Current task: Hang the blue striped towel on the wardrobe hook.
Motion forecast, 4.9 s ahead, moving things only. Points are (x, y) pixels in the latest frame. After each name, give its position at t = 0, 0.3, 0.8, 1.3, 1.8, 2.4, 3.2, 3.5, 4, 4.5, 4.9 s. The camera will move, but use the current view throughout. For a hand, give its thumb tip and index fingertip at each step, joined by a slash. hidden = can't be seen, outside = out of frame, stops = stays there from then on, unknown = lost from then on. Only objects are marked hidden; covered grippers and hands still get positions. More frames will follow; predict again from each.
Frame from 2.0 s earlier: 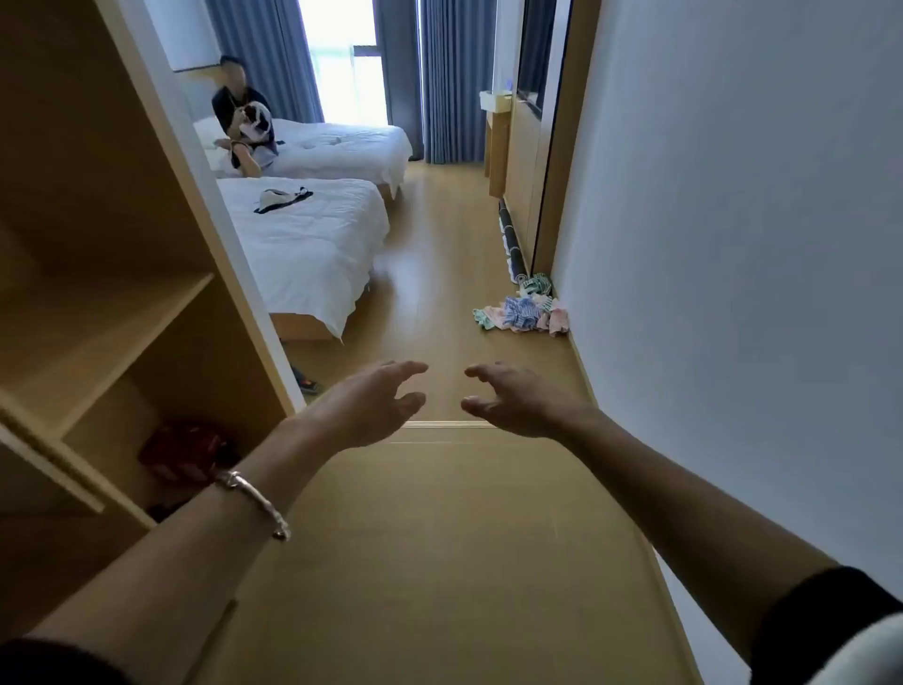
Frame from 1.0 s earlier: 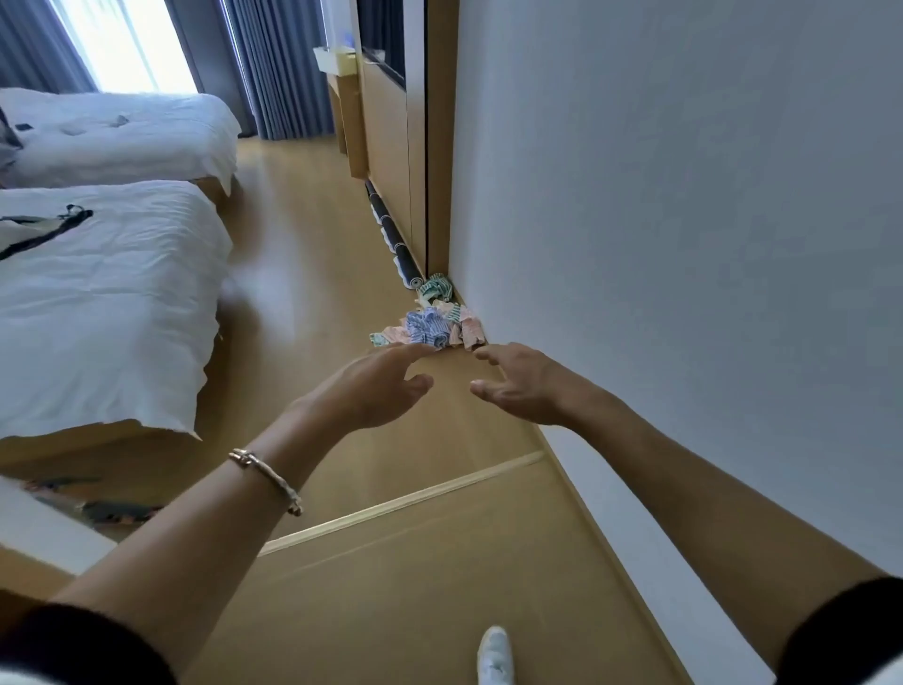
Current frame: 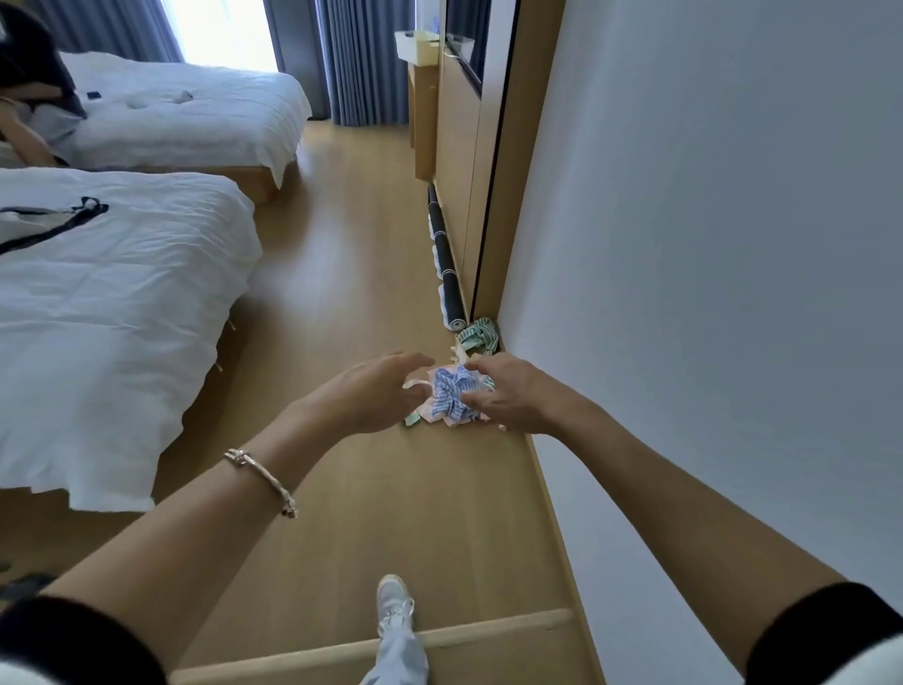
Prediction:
blue striped towel: (454, 393) (454, 393) (454, 393) (454, 393) (454, 393) (454, 393) (463, 379) (467, 354) (491, 249) (494, 159) (460, 159)
left hand: (432, 380)/(437, 352) (441, 266)/(449, 250) (442, 234)/(449, 227) (456, 214)/(457, 211) (457, 262)/(459, 262) (456, 341)/(456, 339) (454, 365)/(455, 360) (472, 333)/(470, 327) (490, 215)/(482, 217) (483, 107)/(474, 118) (437, 117)/(436, 121)
right hand: (459, 391)/(462, 360) (473, 280)/(477, 264) (472, 249)/(477, 244) (479, 229)/(478, 231) (476, 277)/(474, 283) (471, 346)/(473, 348) (470, 363)/(471, 364) (467, 326)/(474, 328) (500, 227)/(502, 225) (513, 129)/(513, 129) (480, 121)/(476, 128)

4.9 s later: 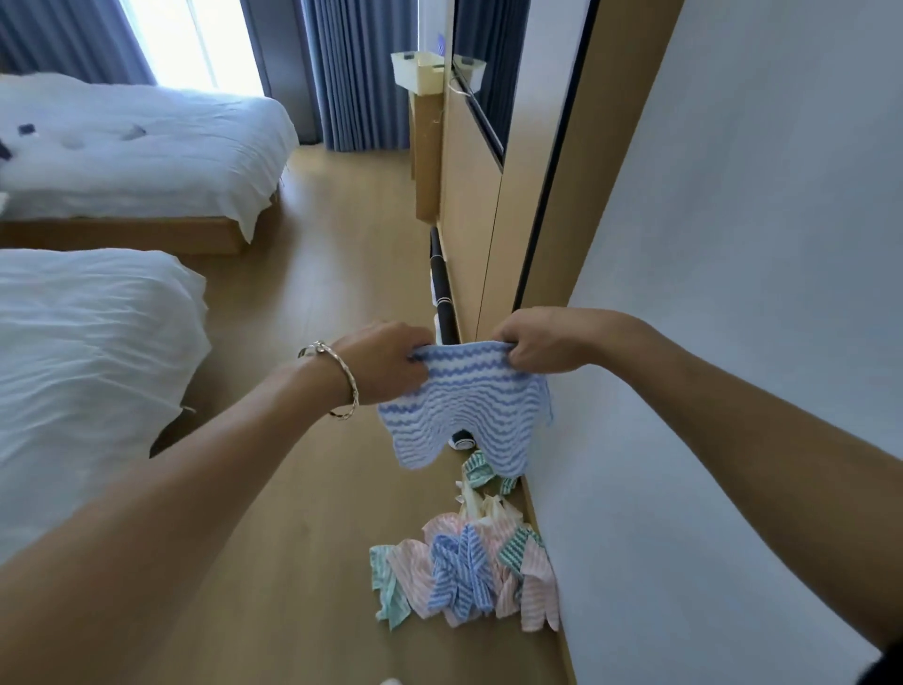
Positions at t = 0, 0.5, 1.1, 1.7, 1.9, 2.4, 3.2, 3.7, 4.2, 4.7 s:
blue striped towel: (466, 400) (440, 581) hidden hidden hidden hidden hidden hidden hidden hidden
left hand: (413, 359)/(412, 367) (371, 543)/(367, 563) unknown
right hand: (511, 354)/(503, 374) (446, 488)/(458, 502) outside unknown

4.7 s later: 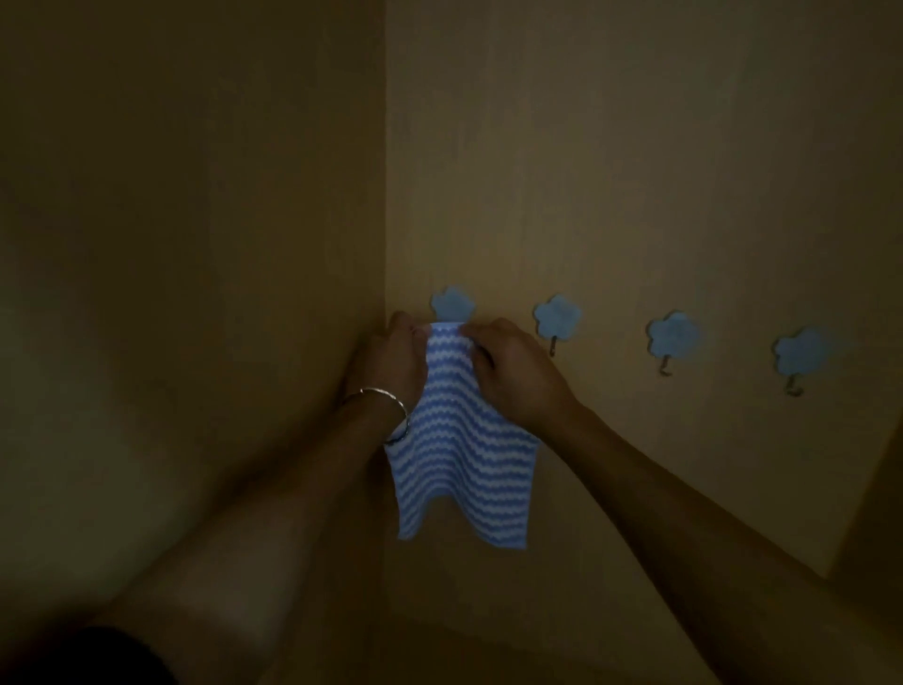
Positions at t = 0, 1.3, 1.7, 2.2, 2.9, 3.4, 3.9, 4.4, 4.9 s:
left hand: (422, 321)/(413, 331) (454, 536)/(442, 488) (471, 662)/(459, 602) outside unknown
right hand: (470, 341)/(454, 329) (452, 535)/(446, 476) (470, 674)/(454, 592) outside unknown

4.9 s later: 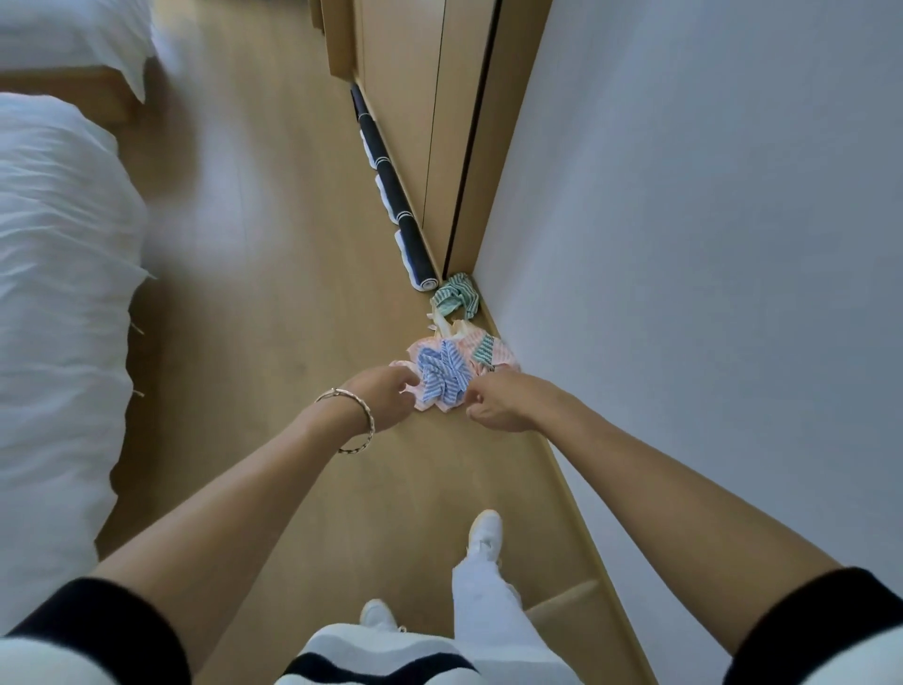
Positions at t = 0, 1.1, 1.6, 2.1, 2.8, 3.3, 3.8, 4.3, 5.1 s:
blue striped towel: (449, 370) (449, 370) (449, 370) (449, 370) (446, 355) (468, 305) (623, 145) (721, 235) outside
left hand: (410, 389)/(417, 375) (447, 318)/(450, 312) (436, 370)/(438, 366) (431, 395)/(433, 390) (433, 369)/(437, 352) (478, 279)/(467, 277) (650, 81)/(638, 55) (768, 132)/(786, 150) outside
right hand: (474, 401)/(473, 408) (481, 324)/(474, 330) (456, 375)/(453, 377) (456, 377)/(456, 371) (454, 348)/(451, 354) (485, 276)/(480, 273) (662, 121)/(668, 136) (810, 209)/(796, 210) unknown

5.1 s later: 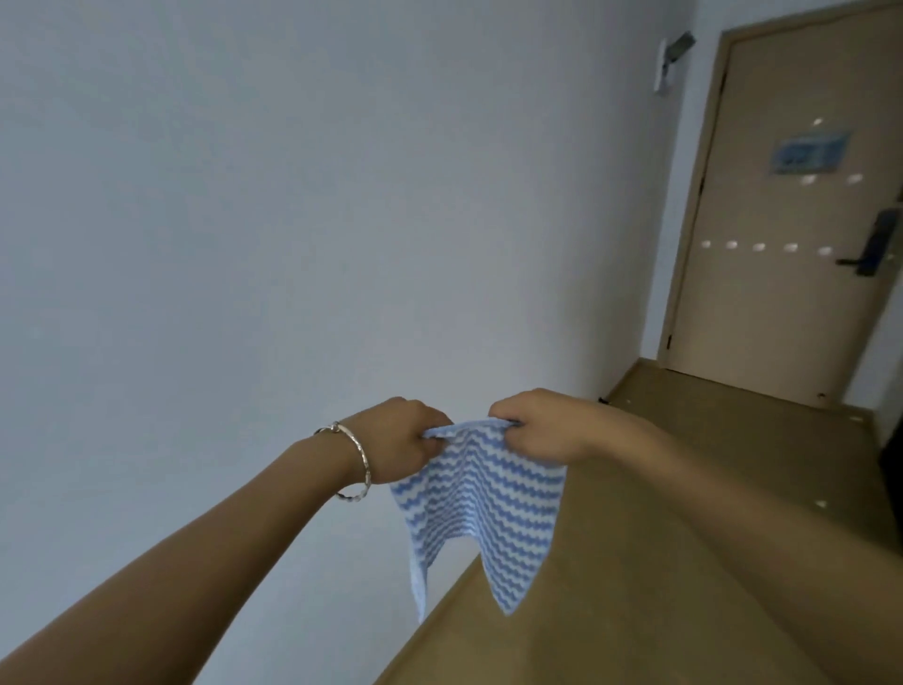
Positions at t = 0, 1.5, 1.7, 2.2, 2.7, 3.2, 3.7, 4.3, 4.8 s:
blue striped towel: (480, 501) outside outside outside outside hidden hidden hidden hidden
left hand: (438, 432)/(431, 453) outside outside outside unknown
right hand: (507, 430)/(513, 440) outside outside outside unknown

